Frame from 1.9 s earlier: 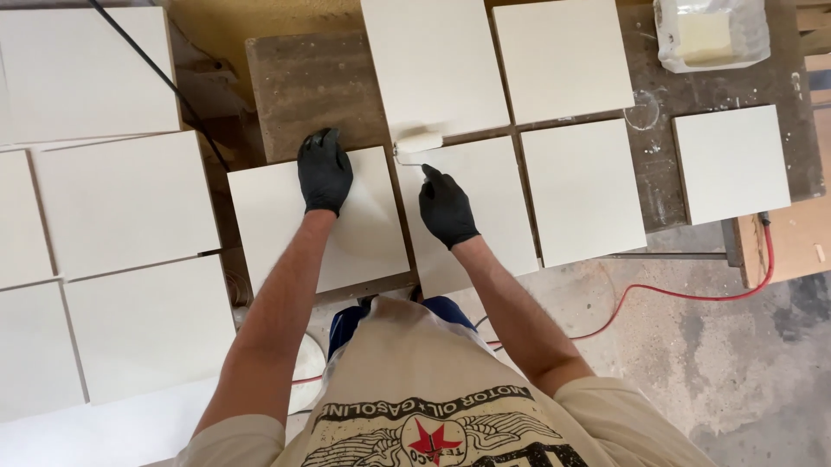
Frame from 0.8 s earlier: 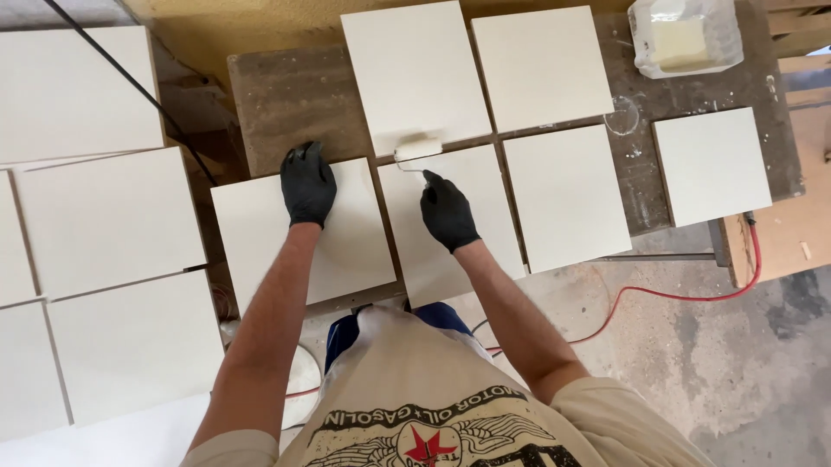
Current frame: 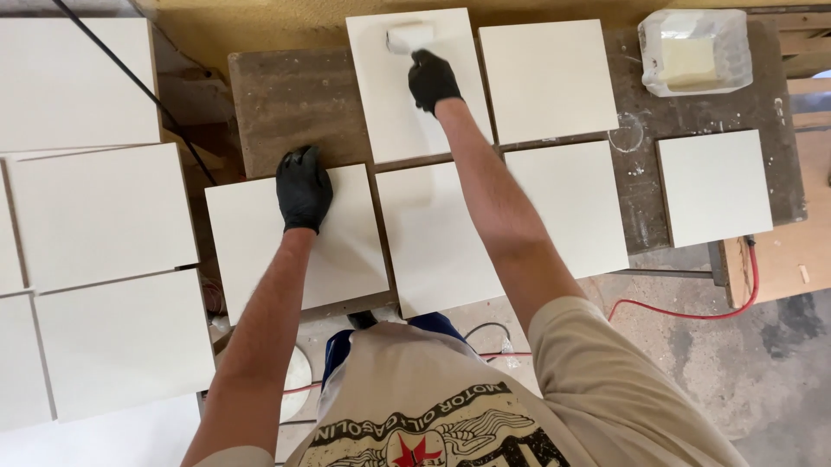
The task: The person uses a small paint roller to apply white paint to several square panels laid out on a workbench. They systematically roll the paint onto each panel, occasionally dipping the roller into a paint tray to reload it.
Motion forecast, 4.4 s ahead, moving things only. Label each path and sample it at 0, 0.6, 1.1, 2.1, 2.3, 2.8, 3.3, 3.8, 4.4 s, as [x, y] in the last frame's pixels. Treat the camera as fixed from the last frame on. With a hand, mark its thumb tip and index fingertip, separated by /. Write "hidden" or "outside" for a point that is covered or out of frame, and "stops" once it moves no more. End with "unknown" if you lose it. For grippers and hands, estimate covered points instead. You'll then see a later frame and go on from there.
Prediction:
small paint roller: [410, 39] [452, 128] [427, 39] [440, 19] [449, 52] [485, 140] [457, 13] [521, 176] [536, 122]
left hand: [315, 170]/[318, 149] [317, 161]/[317, 143] [315, 170]/[315, 150] [313, 166]/[312, 151] [312, 170]/[313, 150] [314, 163]/[314, 147] [314, 172]/[312, 155] [316, 163]/[316, 151] [347, 192]/[349, 173]
right hand: [421, 71]/[409, 60] [457, 154]/[456, 144] [439, 70]/[427, 60] [448, 46]/[440, 38] [461, 79]/[449, 71] [483, 177]/[480, 169] [462, 42]/[456, 34] [542, 210]/[539, 195] [568, 119]/[554, 120]

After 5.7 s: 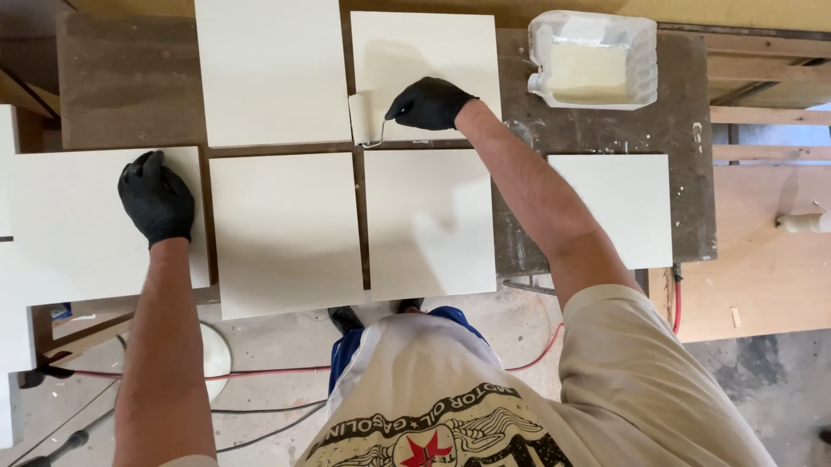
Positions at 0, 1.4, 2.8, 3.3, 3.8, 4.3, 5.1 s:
small paint roller: [364, 119] [384, 99] [420, 71] [497, 57] [365, 55] [495, 57] [362, 40]
right hand: [405, 117]/[394, 122] [421, 88]/[411, 96] [450, 63]/[444, 68] [523, 45]/[521, 51] [394, 43]/[387, 52] [527, 46]/[522, 51] [394, 25]/[385, 34]

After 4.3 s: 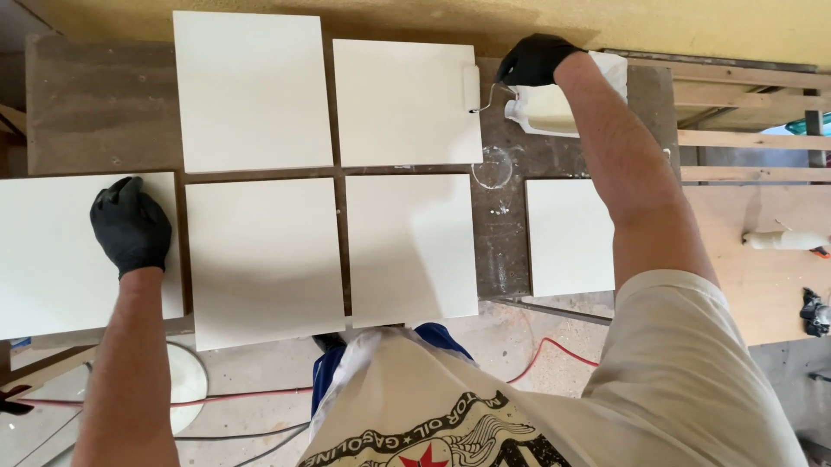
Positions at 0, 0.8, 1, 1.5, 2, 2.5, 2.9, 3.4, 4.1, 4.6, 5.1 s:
small paint roller: [473, 88] [341, 71] [397, 71] [473, 57] [336, 57] [458, 50] [467, 55] [475, 218] [383, 313] [372, 176] [379, 253]
left hand: [140, 200]/[143, 183] [141, 198]/[143, 184] [140, 198]/[143, 185] [136, 204]/[139, 188] [140, 202]/[139, 187] [140, 199]/[140, 184] [143, 199]/[145, 184] [137, 194]/[138, 180] [119, 187]/[123, 174] [139, 241]/[137, 226] [342, 392]/[335, 387]
right hand: [502, 79]/[498, 83] [373, 58]/[364, 66] [427, 63]/[421, 65] [484, 49]/[475, 52] [371, 40]/[365, 45] [481, 53]/[471, 51] [482, 78]/[472, 73] [492, 262]/[487, 243] [390, 367]/[391, 341] [376, 214]/[377, 209] [383, 295]/[382, 276]

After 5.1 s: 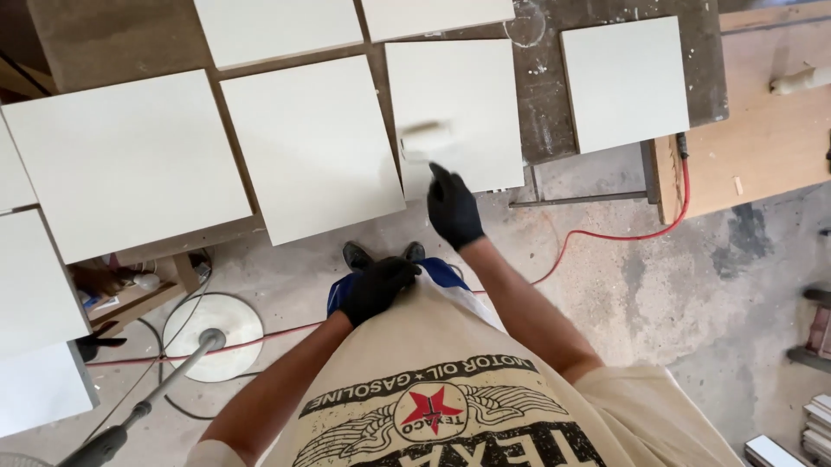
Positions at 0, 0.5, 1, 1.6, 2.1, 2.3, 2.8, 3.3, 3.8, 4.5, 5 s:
small paint roller: [426, 141] [554, 189] [608, 157] [567, 33] [603, 149] [578, 118] [589, 122] [583, 66] [606, 145] [588, 54] [645, 127]
left hand: [415, 276]/[408, 274] [434, 222]/[441, 195] [447, 227]/[448, 207] [552, 182]/[552, 171] [519, 138]/[527, 129] [533, 135]/[534, 117] [533, 125]/[529, 110] [547, 121]/[541, 110] [550, 124]/[545, 112] [544, 123]/[539, 110] [551, 124]/[548, 110]
right hand: [437, 183]/[432, 165] [552, 234]/[559, 217] [615, 197]/[610, 178] [561, 87]/[559, 59] [593, 196]/[605, 165] [586, 157]/[582, 137] [589, 161]/[594, 137] [590, 101]/[585, 86] [616, 185]/[613, 171] [594, 93]/[590, 79] [649, 163]/[648, 144]

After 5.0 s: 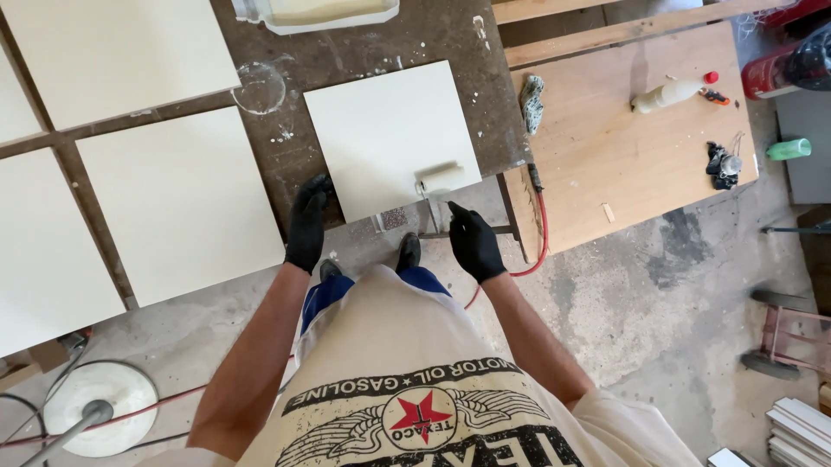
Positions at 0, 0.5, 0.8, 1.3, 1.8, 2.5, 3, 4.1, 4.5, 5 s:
small paint roller: [441, 180] [417, 117] [458, 194] [428, 71] [475, 187] [464, 140] [490, 174] [481, 148] [401, 157] [453, 148]
left hand: [322, 189]/[324, 172] [320, 190]/[320, 174] [321, 191]/[322, 175] [319, 190]/[319, 174] [317, 191]/[321, 176] [316, 193]/[317, 179] [311, 195]/[313, 180] stops
right hand: [451, 218]/[449, 197] [430, 160]/[426, 142] [468, 234]/[464, 214] [433, 110]/[430, 98] [483, 227]/[479, 208] [468, 176]/[466, 161] [531, 180]/[523, 177] [518, 145]/[509, 140] [432, 155]/[425, 152] [482, 142]/[475, 138]

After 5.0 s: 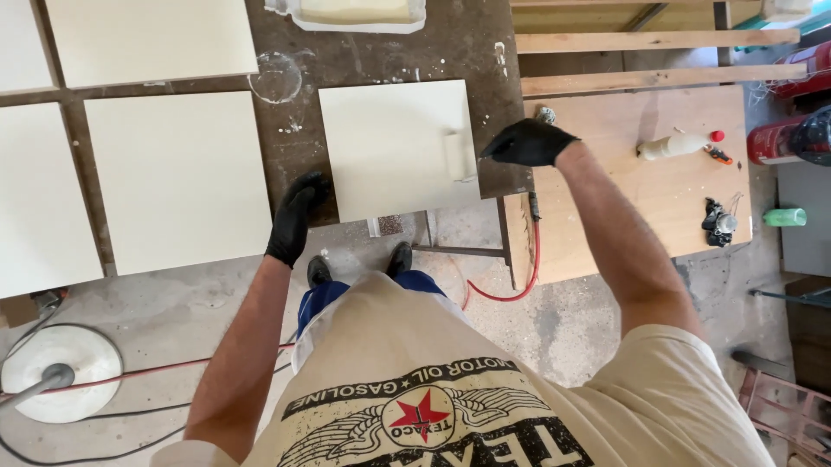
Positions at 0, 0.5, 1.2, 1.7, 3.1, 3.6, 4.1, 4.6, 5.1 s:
small paint roller: [457, 157] [395, 127] [475, 98] [336, 101] [486, 95] [135, 208] outside outside outside
white square panel: [399, 150] [399, 150] [399, 150] [399, 150] [354, 172] [20, 354] outside outside outside
left hand: [311, 187]/[316, 172] [316, 187]/[321, 173] [313, 191]/[321, 178] [320, 190]/[326, 180] [274, 218]/[263, 205] outside outside outside outside
right hand: [487, 155]/[481, 150] [427, 127]/[421, 121] [507, 96]/[505, 97] [378, 90]/[367, 96] [464, 148]/[452, 133] [153, 279]/[131, 256] outside outside outside

